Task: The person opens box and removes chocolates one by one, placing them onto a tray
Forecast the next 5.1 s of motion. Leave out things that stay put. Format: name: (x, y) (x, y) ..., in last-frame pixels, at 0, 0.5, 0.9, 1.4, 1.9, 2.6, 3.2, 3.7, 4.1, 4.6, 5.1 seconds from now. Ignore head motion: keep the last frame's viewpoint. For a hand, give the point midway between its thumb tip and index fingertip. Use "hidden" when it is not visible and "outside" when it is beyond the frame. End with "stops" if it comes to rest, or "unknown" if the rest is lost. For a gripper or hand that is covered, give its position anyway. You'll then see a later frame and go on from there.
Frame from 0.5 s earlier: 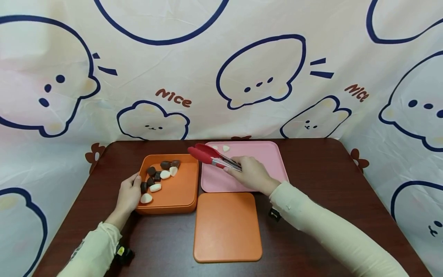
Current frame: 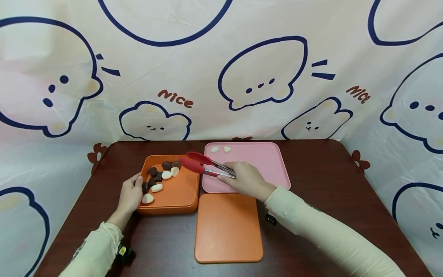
red-tipped metal tongs: (209, 168) (200, 173) (194, 179) (189, 184) (185, 184) (186, 186) (190, 185) (195, 182) (201, 182) (209, 179) (226, 172)
oval white chocolate: (156, 188) (156, 188) (156, 188) (156, 188) (156, 188) (158, 188) (160, 184) (164, 177) (169, 175) (178, 170) (195, 158)
right hand: (215, 175) (209, 182) (201, 186) (192, 188) (190, 188) (192, 190) (196, 190) (203, 188) (208, 188) (215, 185) (231, 178)

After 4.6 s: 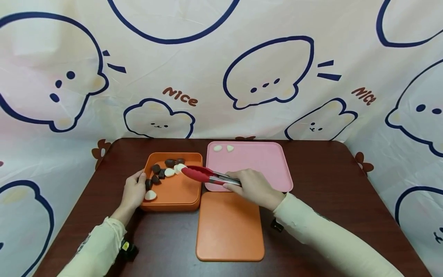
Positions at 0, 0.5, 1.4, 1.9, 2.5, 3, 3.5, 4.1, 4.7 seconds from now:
red-tipped metal tongs: (212, 178) (229, 171) (254, 164) (259, 162) (259, 160) (260, 157) (257, 154) (238, 162) (215, 179)
oval white chocolate: (182, 168) (199, 157) (230, 149) (237, 147) (238, 148) hidden hidden (240, 148) (240, 148)
right hand: (218, 183) (234, 177) (255, 173) (260, 172) (260, 171) (263, 169) (259, 163) (243, 171) (223, 185)

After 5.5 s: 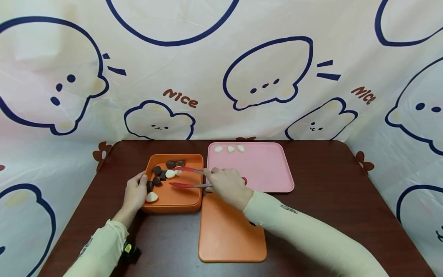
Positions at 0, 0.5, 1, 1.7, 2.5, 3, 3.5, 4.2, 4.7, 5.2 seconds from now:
red-tipped metal tongs: (199, 178) (194, 178) (190, 178) (190, 177) (194, 180) (201, 180) (206, 181) (222, 176) (244, 174) (261, 167)
rounded white chocolate: (170, 174) (170, 174) (170, 174) (169, 173) (169, 174) (173, 173) (177, 174) (191, 165) (214, 158) (236, 152)
right hand: (203, 183) (197, 180) (192, 175) (195, 176) (199, 184) (206, 186) (210, 187) (228, 185) (248, 182) (264, 180)

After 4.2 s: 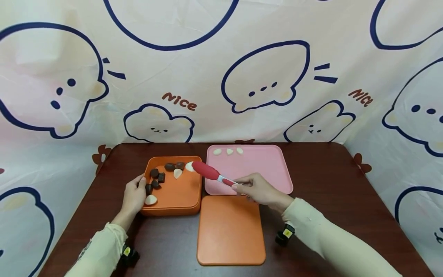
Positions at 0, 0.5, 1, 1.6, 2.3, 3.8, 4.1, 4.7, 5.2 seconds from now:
red-tipped metal tongs: (221, 178) (242, 176) (260, 169) (272, 164) (271, 163) (250, 159) (241, 165) (221, 177) (206, 180)
rounded white chocolate: (190, 167) (213, 161) (234, 154) (248, 149) stops
right hand: (227, 187) (246, 184) (263, 182) (273, 175) (271, 171) (252, 170) (244, 176) (225, 186) (213, 189)

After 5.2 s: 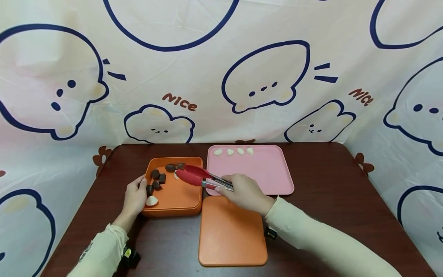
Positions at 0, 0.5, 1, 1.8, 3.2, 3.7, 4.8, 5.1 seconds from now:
red-tipped metal tongs: (206, 181) (197, 179) (195, 180) (191, 180) (193, 176) (194, 177) (211, 173) (222, 170)
shell-shaped white chocolate: (176, 175) (176, 175) (176, 175) (174, 173) (173, 170) (172, 169) (184, 164) (194, 161)
right hand: (213, 189) (204, 189) (202, 190) (193, 182) (197, 182) (199, 184) (217, 183) (227, 182)

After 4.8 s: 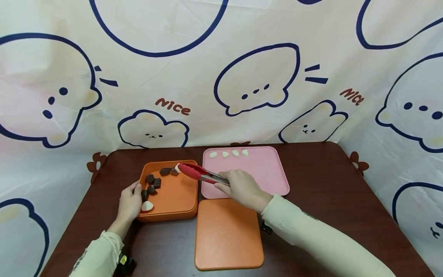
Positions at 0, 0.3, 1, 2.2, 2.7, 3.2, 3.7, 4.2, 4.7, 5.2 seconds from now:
red-tipped metal tongs: (206, 176) (216, 173) (242, 173) (271, 164) (276, 164) (278, 164) (270, 155) (226, 173) (197, 186) (185, 193)
shell-shaped white chocolate: (178, 168) (188, 165) (212, 160) (248, 151) (252, 151) stops
right hand: (212, 185) (222, 184) (244, 183) (274, 174) (276, 171) (279, 172) (272, 162) (232, 179) (205, 189) (192, 194)

